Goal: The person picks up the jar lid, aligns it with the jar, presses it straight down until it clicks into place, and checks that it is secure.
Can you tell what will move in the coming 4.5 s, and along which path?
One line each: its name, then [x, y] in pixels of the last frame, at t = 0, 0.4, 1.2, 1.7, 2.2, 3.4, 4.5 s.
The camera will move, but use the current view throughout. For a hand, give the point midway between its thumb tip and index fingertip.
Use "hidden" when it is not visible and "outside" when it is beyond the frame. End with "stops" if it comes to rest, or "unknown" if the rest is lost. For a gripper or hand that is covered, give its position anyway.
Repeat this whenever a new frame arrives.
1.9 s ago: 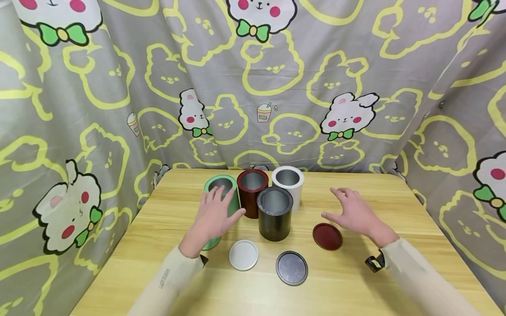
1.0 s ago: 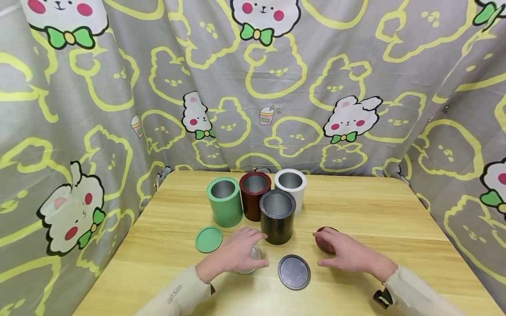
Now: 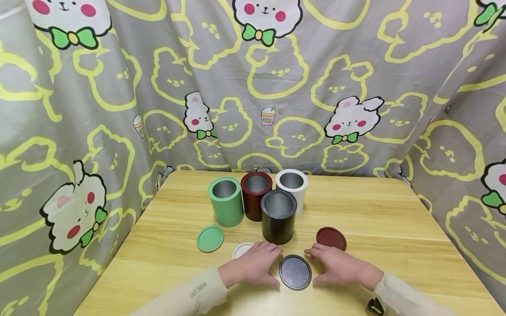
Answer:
black round lid: [295, 272] [295, 272] [295, 272] [296, 270] [297, 261] [292, 233] [282, 210]
left hand: [283, 270] [283, 273] [283, 277] [285, 275] [287, 264] [280, 235] [271, 213]
right hand: [310, 270] [309, 271] [307, 274] [307, 273] [308, 262] [305, 234] [294, 210]

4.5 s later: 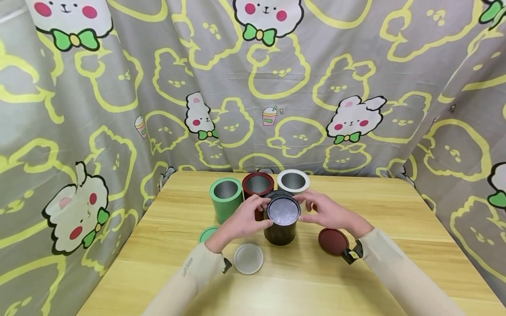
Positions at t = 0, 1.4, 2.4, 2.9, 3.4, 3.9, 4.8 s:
right hand: [296, 211] [294, 208] [291, 204] stops

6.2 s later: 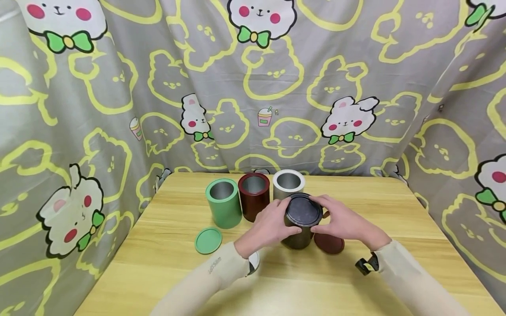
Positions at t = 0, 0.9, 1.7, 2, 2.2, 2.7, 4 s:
black round lid: [304, 211] [343, 193] [349, 187] stops
black metal jar: [299, 231] [337, 214] [344, 208] stops
left hand: [297, 214] [337, 195] [344, 191] [345, 189] [343, 188] [332, 203] [247, 247]
right hand: [310, 214] [349, 196] [358, 190] [359, 188] [359, 188] [360, 192] [283, 239]

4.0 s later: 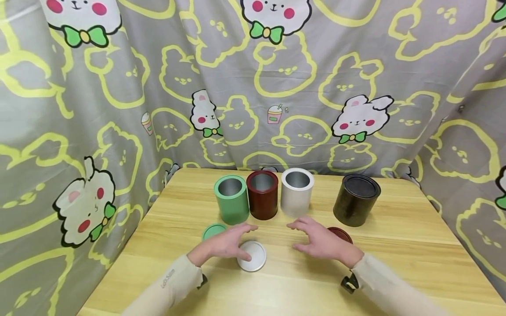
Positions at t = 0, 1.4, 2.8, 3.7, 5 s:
white round lid: [252, 256] [251, 256] [256, 247] [284, 224] [302, 193]
left hand: [255, 244] [246, 254] [251, 249] [275, 227] [294, 195]
right hand: [292, 238] [262, 256] [266, 248] [292, 226] [310, 194]

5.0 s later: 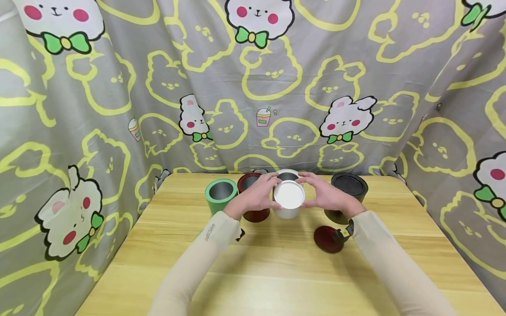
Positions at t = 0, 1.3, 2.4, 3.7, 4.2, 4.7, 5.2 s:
white round lid: [289, 194] [288, 182] stops
white metal jar: [286, 211] [286, 211] [286, 211] [286, 211] [286, 211] [282, 198] [285, 198]
left hand: [283, 196] [284, 184] stops
right hand: [299, 195] [300, 183] [299, 180] [294, 178] stops

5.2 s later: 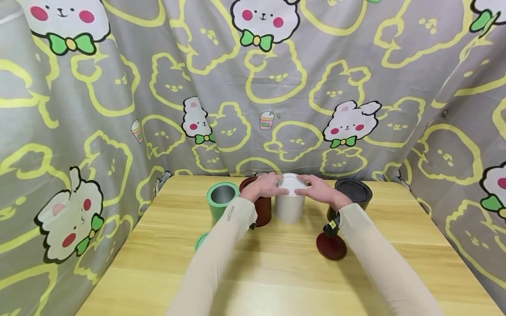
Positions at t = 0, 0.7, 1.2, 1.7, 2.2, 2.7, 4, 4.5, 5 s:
white round lid: [291, 184] [306, 183] [311, 181] stops
white metal jar: [289, 205] [303, 205] [308, 201] stops
left hand: [288, 185] [303, 191] [308, 185] [306, 182] [306, 200] [315, 233] [323, 249] stops
right hand: [297, 184] [311, 184] [317, 183] [322, 181] [330, 192] [342, 222] [345, 247] [343, 249] [342, 249]

